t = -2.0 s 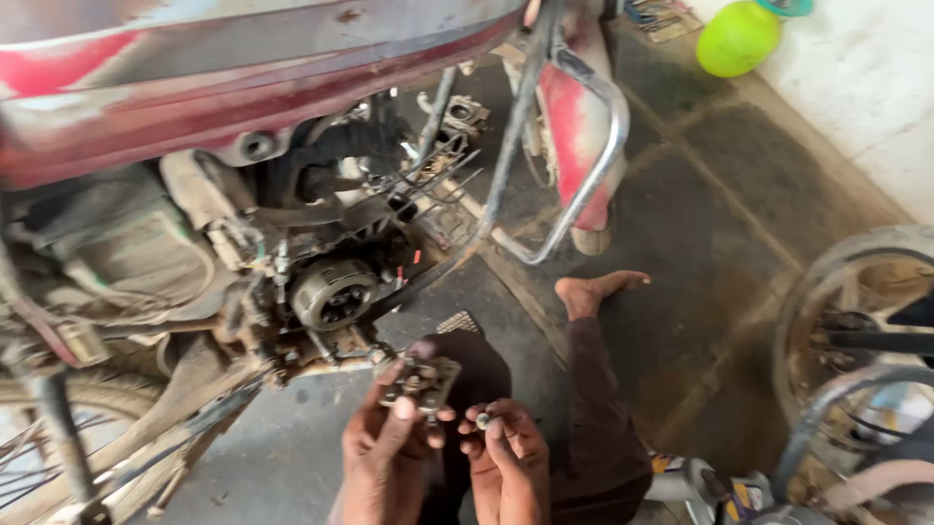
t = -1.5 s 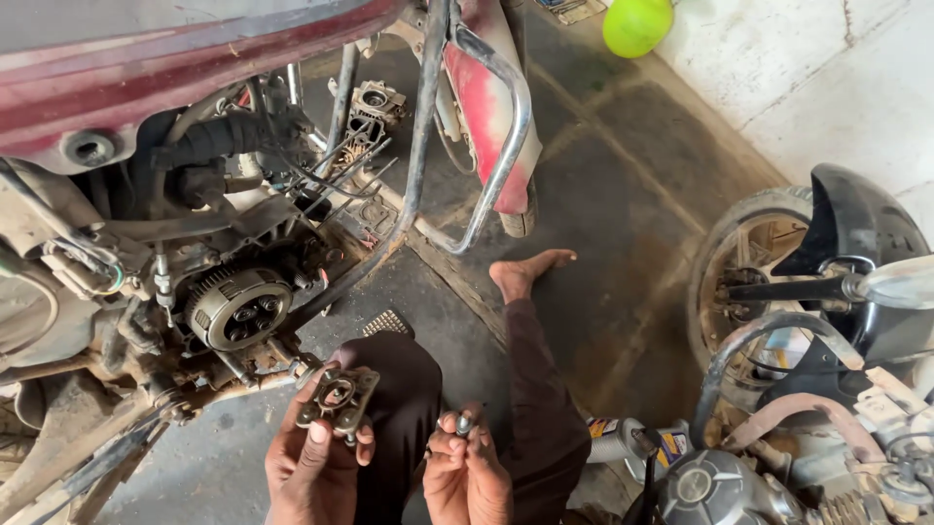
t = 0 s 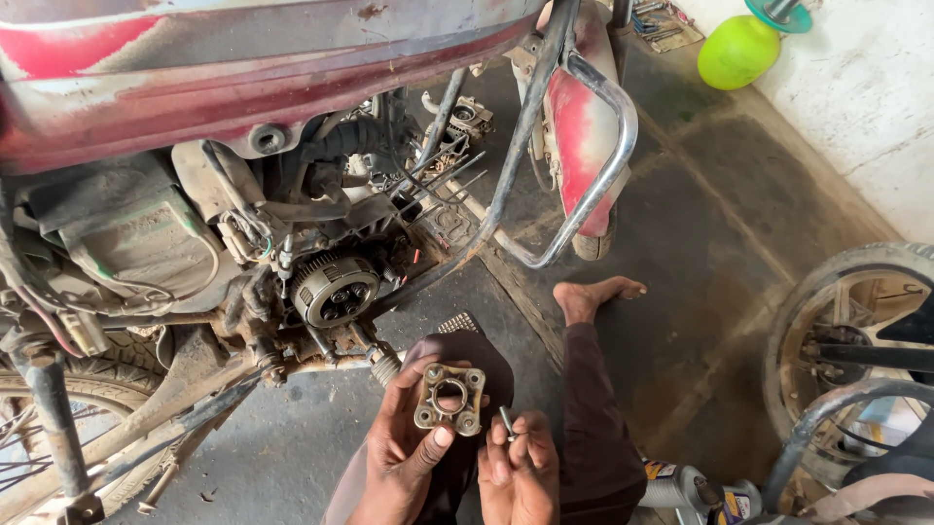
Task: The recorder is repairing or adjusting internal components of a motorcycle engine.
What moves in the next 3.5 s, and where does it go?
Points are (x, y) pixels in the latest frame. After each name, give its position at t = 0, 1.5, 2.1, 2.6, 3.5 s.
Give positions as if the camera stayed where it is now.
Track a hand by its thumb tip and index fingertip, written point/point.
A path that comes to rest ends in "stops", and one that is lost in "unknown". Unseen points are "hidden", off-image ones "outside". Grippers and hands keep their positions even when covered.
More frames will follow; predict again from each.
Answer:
square metal clutch lifter plate: (450, 398) (450, 389) (444, 395) (429, 385) (472, 372)
short steel bolt: (508, 423) (469, 403) (461, 401) (460, 394) hidden
left hand: (452, 426)/(434, 360) (445, 410)/(441, 360) (408, 409)/(449, 370) (383, 403)/(437, 365) (431, 416)/(457, 373)
right hand: (527, 443)/(520, 426) (470, 426)/(482, 412) (427, 418)/(460, 411) (463, 419)/(474, 389) (498, 386)/(511, 371)

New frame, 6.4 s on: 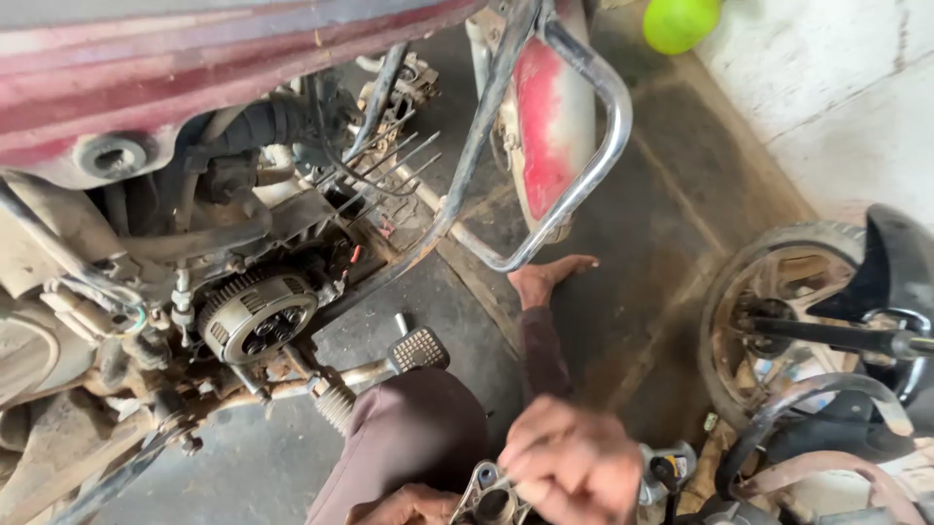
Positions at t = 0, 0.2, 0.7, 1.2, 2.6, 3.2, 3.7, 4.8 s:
square metal clutch lifter plate: (490, 500) (484, 512) (475, 508) (473, 510) (559, 380) hidden hidden hidden
left hand: (450, 507)/(445, 497) (464, 524)/(451, 504) (457, 521)/(451, 504) outside/(460, 504) (222, 378)/(240, 365) (248, 328)/(255, 329) (269, 360)/(277, 357) (247, 335)/(257, 338)
right hand: (517, 459)/(523, 449) (496, 482)/(500, 472) (492, 503)/(492, 492) (497, 511)/(499, 476) (584, 368)/(565, 355) (495, 367)/(482, 364) (488, 375)/(472, 372) (489, 381)/(465, 376)

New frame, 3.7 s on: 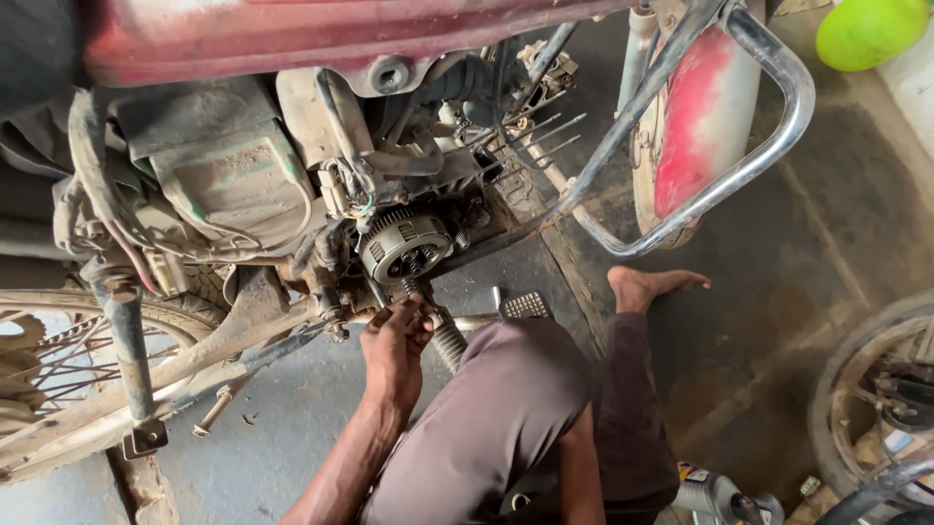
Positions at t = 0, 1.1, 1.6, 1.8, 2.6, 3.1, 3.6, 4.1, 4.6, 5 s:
square metal clutch lifter plate: hidden hidden hidden (676, 333) (412, 298) (404, 286) (405, 279) (400, 273) stops
left hand: (411, 301)/(417, 300) (398, 274)/(403, 280) (400, 319)/(403, 319) (407, 340)/(404, 334) (414, 324)/(402, 304) (400, 302)/(390, 286) (400, 294)/(387, 279) (397, 291)/(375, 278) (394, 290)/(376, 286) (393, 291)/(375, 288)
right hand: (583, 371)/(566, 364) (586, 375)/(562, 365) (624, 350)/(609, 340) (712, 334)/(694, 313) (443, 291)/(439, 283) (428, 281)/(432, 266) (425, 274)/(432, 271) stops

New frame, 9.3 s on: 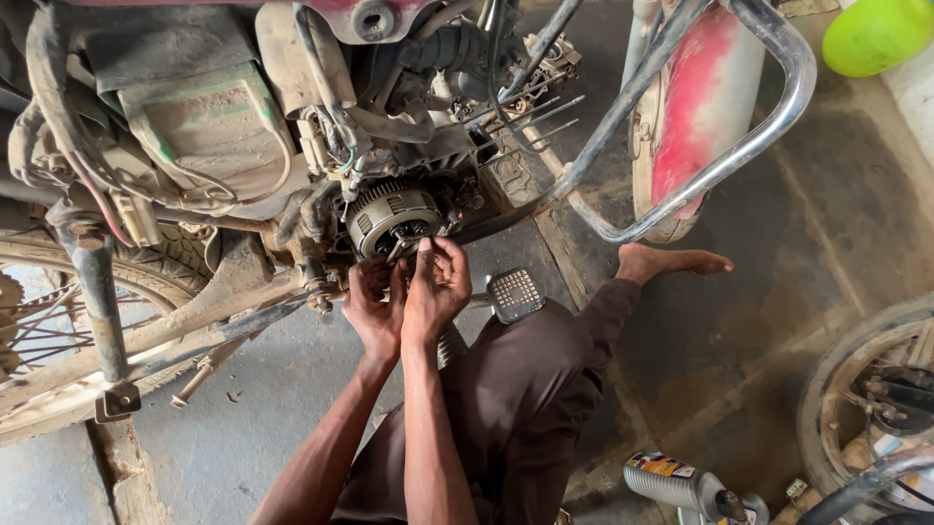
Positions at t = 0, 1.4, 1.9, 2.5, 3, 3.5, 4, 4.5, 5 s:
left hand: (399, 266)/(382, 259) (404, 267)/(385, 262) (411, 276)/(387, 260) (405, 276)/(388, 256) (407, 272)/(390, 257) (417, 279)/(387, 258) (404, 276)/(384, 257) stops
right hand: (424, 244)/(431, 238) (438, 240)/(424, 247) (413, 252)/(421, 243) (411, 253)/(422, 240) (420, 247)/(418, 252) (418, 246)/(418, 253) (414, 248)/(422, 246) (422, 243)/(421, 253) (425, 256)/(421, 259)

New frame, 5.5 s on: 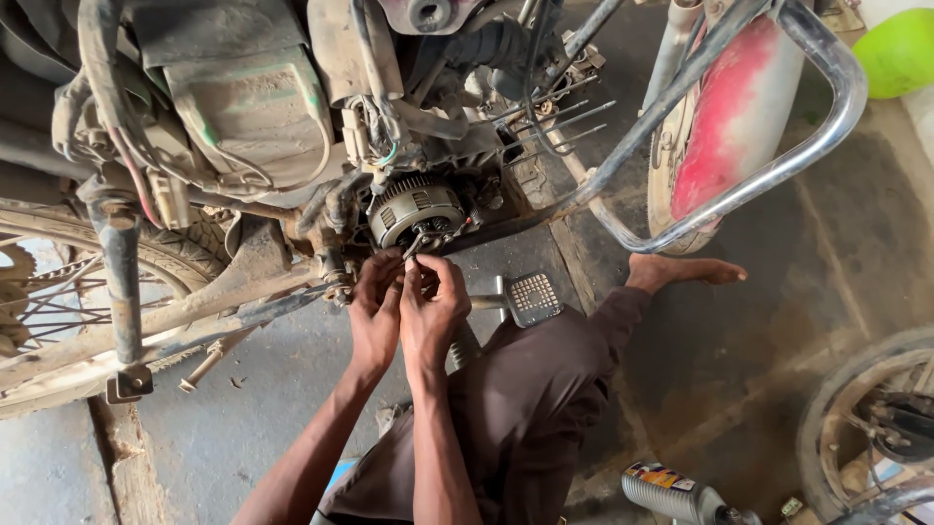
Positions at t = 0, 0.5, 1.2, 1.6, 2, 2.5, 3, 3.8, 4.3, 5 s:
left hand: (403, 277)/(397, 254) (394, 274)/(396, 257) (400, 271)/(398, 257) (400, 274)/(400, 259) (402, 273)/(400, 261) (402, 271)/(401, 260) (401, 269)/(399, 260) (423, 286)/(414, 255) (424, 293)/(409, 254) (411, 287)/(407, 255)
right hand: (408, 265)/(419, 258) (405, 259)/(418, 255) (412, 260)/(421, 260) (411, 264)/(425, 259) (411, 260)/(426, 259) (415, 257)/(423, 260) (431, 258)/(434, 260) stops

